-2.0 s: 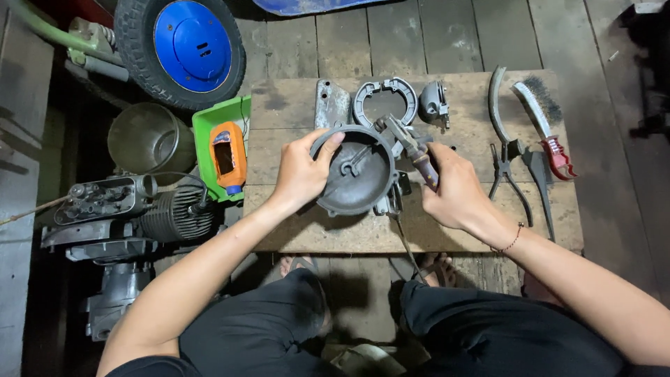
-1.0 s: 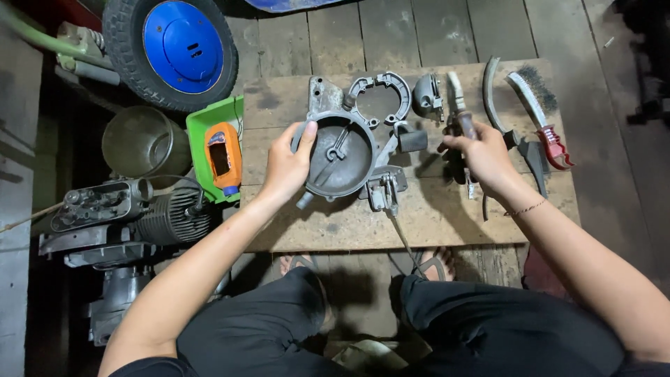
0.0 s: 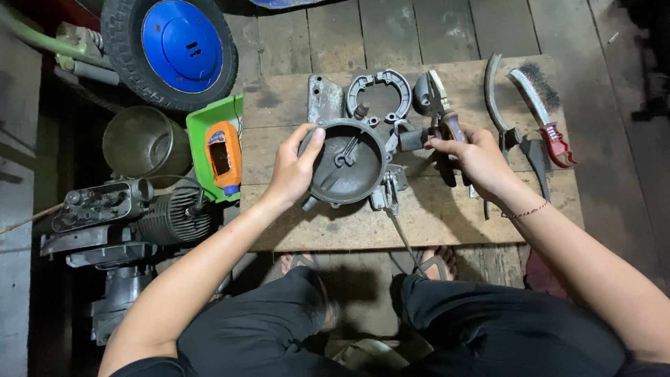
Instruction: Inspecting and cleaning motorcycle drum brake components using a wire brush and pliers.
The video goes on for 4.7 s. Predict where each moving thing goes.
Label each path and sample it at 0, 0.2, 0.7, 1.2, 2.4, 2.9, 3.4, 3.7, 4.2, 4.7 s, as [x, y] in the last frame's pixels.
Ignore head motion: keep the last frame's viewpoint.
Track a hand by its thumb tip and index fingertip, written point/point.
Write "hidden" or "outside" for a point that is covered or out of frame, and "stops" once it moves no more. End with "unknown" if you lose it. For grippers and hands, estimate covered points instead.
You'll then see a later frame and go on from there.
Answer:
round grey metal cover: [344, 162] [345, 164] [340, 160] [338, 161] [337, 163] [336, 160] [350, 171] [354, 170] stops
brown-handled combination pliers: [444, 117] [447, 117] [444, 122] [488, 98] [442, 130] [426, 149] [414, 142] [408, 139] [415, 135] [410, 134]
left hand: [323, 130]/[328, 129] [322, 129]/[327, 130] [316, 128]/[321, 130] [314, 128]/[320, 133] [318, 132]/[318, 127] [326, 138]/[321, 126] [336, 140]/[335, 135] stops
right hand: [434, 139]/[436, 136] [439, 136]/[440, 132] [430, 129]/[428, 142] [478, 108]/[483, 111] [444, 159]/[439, 158] [444, 162]/[424, 157] [416, 166]/[408, 123] [415, 160]/[416, 115] stops

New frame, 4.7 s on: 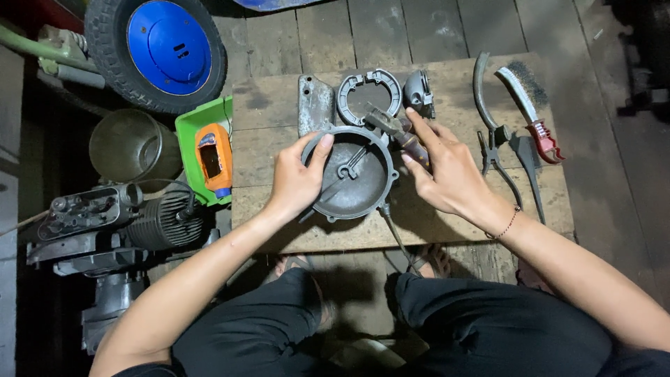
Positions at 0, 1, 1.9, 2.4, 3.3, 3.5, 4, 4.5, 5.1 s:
round grey metal cover: [350, 173] [349, 177] [350, 176] [340, 107] [332, 106] [332, 102] [330, 98] [335, 106] [334, 109]
brown-handled combination pliers: [401, 134] [403, 146] [400, 145] [381, 80] [371, 78] [374, 74] [373, 69] [378, 75] [379, 76]
left hand: [329, 140]/[323, 130] [332, 140]/[332, 138] [335, 146]/[331, 140] [316, 52]/[295, 100] [310, 47]/[291, 99] [312, 42]/[288, 93] [302, 41]/[284, 92] [312, 50]/[292, 96] [317, 51]/[296, 96]
right hand: [408, 160]/[407, 114] [405, 175]/[414, 131] [413, 172]/[410, 151] [401, 125]/[395, 93] [392, 120]/[394, 75] [393, 114]/[390, 71] [396, 113]/[391, 79] [401, 112]/[399, 63] [404, 109]/[402, 63]

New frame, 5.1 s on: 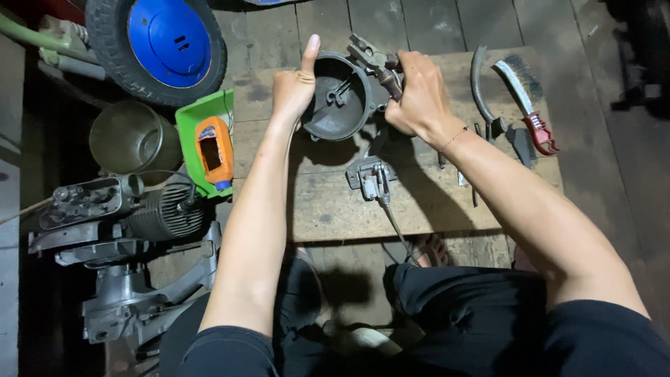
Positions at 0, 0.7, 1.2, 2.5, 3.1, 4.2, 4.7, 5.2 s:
round grey metal cover: [335, 97] [339, 93] [345, 85] [321, 55] [295, 74] [306, 145] [322, 160] [323, 156]
brown-handled combination pliers: [379, 66] [387, 64] [402, 57] [480, 63] [452, 102] [450, 114] stops
red-handled wire brush: [524, 104] [524, 104] [524, 104] [524, 104] [524, 104] [524, 104] [526, 101] [547, 91]
left hand: [318, 40]/[297, 84] [321, 38]/[297, 86] [328, 27]/[298, 77] [353, 67]/[312, 36] [277, 9]/[248, 66] [274, 108]/[275, 135] [298, 123]/[294, 150] [286, 132]/[310, 143]
right hand: [404, 99]/[401, 53] [413, 89]/[407, 49] [422, 84]/[420, 37] [481, 93]/[475, 86] [437, 123]/[477, 96] [477, 128]/[484, 124] [546, 142]/[555, 136] [553, 122]/[566, 122]

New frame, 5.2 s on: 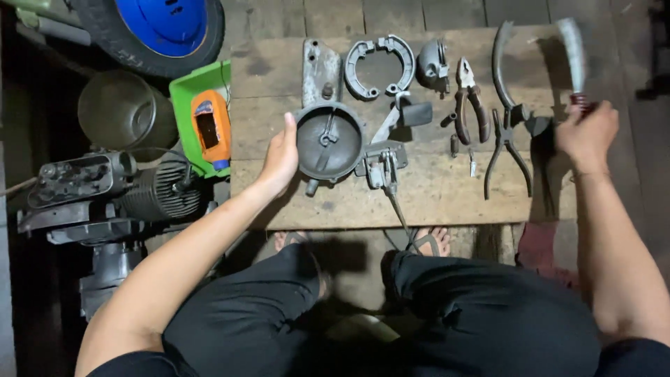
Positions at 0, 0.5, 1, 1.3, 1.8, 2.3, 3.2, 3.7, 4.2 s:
round grey metal cover: [328, 141] [313, 134] [327, 181] [326, 190] [334, 180] [399, 173] [449, 180] [438, 179] [437, 180]
red-handled wire brush: [575, 75] [587, 68] [495, 107] [492, 118] [507, 136] [482, 163] [519, 182] [497, 173] [510, 158]
left hand: [289, 114]/[314, 125] [310, 116]/[303, 115] [343, 207]/[332, 173] [341, 228]/[345, 181] [346, 218]/[330, 145] [414, 205]/[389, 142] [473, 211]/[428, 155] [469, 204]/[418, 156] [446, 224]/[424, 151]
right hand: [578, 110]/[591, 111] [605, 43]/[586, 50] [498, 128]/[493, 134] [503, 143]/[495, 152] [529, 162]/[515, 177] [501, 198]/[490, 200] [530, 213]/[508, 215] [519, 210]/[505, 223] [531, 183]/[503, 198]

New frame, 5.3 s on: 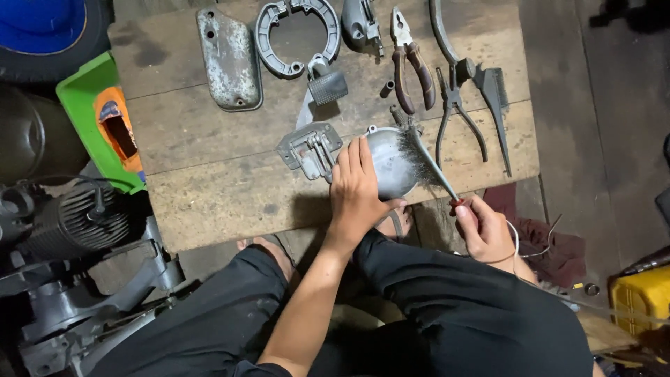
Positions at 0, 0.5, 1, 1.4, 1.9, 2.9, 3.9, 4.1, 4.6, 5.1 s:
round grey metal cover: [386, 163] [386, 164] [388, 164] [386, 159] [361, 149] [353, 153] stops
red-handled wire brush: [433, 171] [410, 136] [412, 166] [485, 138] [462, 139] [403, 148] [374, 134] [404, 171] [386, 154] [371, 146]
metal brake pedal assembly: [310, 151] [310, 151] [310, 151] [310, 151] [310, 151] [263, 169] stops
left hand: [404, 209]/[364, 138] [410, 208]/[365, 140] [417, 202]/[362, 140] [404, 193]/[359, 141] [377, 185]/[333, 128] [390, 173]/[322, 141] [385, 186]/[322, 138] [386, 183]/[320, 136] [377, 189]/[321, 136] [378, 189]/[321, 137]
right hand: [459, 210]/[455, 215] [432, 173]/[435, 181] [435, 202]/[447, 205] [507, 174]/[484, 187] [484, 171]/[464, 185] [434, 182]/[432, 192] [402, 167]/[404, 171] [428, 204]/[436, 209] [407, 178]/[416, 190] [401, 175]/[409, 176]

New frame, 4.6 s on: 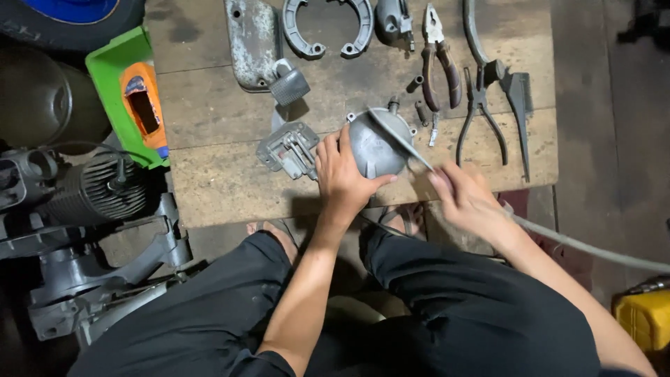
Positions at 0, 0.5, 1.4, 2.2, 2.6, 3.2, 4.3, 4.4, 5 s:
red-handled wire brush: [408, 148] [393, 140] [419, 138] [420, 113] [425, 117] [427, 124] [419, 127] [419, 127] [430, 120]
left hand: [396, 182]/[346, 125] [396, 183]/[344, 126] [401, 189]/[349, 131] [406, 188]/[354, 125] [408, 189]/[353, 134] [407, 190]/[352, 132] [409, 188]/[355, 129] [410, 188]/[355, 129] [399, 189]/[351, 129]
right hand: [428, 173]/[435, 185] [421, 170]/[428, 173] [441, 174]/[427, 176] [447, 156]/[438, 172] [452, 159]/[438, 162] [455, 164]/[448, 179] [443, 163]/[439, 186] [442, 163]/[438, 185] [452, 158]/[443, 175]

